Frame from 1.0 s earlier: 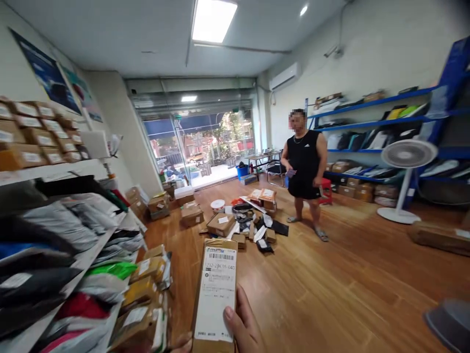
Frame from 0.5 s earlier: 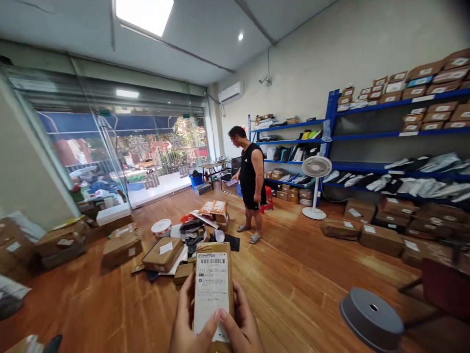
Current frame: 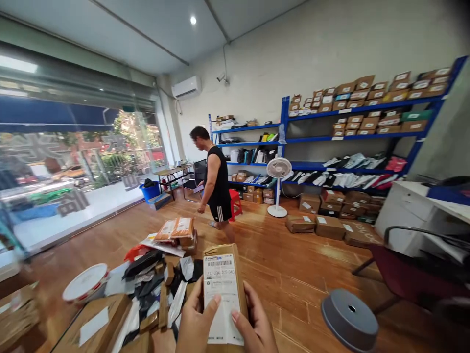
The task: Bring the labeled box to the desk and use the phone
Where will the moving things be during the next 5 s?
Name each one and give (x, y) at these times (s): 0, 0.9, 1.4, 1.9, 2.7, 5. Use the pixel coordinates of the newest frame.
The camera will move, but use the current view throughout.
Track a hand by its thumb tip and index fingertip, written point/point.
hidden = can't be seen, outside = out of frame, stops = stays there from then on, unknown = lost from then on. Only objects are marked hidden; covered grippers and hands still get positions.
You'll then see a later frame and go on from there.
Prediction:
small cardboard box with white shipping label: (222, 297) (232, 196) (223, 176) (209, 168) (186, 164) hidden
left hand: (217, 291)/(211, 275) (232, 196)/(230, 198) unknown
right hand: (237, 309)/(238, 282) (233, 192)/(233, 195) (218, 172)/(218, 174) (210, 165)/(209, 167) (185, 161)/(185, 163) (178, 161)/(178, 163)

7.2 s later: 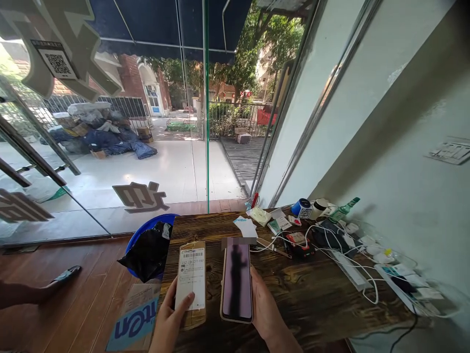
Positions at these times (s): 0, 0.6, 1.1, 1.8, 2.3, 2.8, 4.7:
small cardboard box with white shipping label: (192, 281) (188, 281) (187, 282) (189, 282) (188, 283) (191, 280) (193, 269)
smartphone: (237, 280) (236, 278) (236, 278) (239, 282) (238, 282) (237, 285) (203, 294)
left hand: (187, 288)/(178, 274) (187, 287)/(175, 274) (186, 288)/(175, 276) (186, 286)/(175, 276) (185, 288)/(174, 276) (190, 285)/(180, 274) (197, 277)/(187, 264)
right hand: (251, 267)/(236, 264) (239, 299)/(240, 259) (236, 279)/(241, 259) (240, 278)/(243, 260) (245, 276)/(245, 263) (247, 272)/(243, 266) (210, 275)/(209, 266)

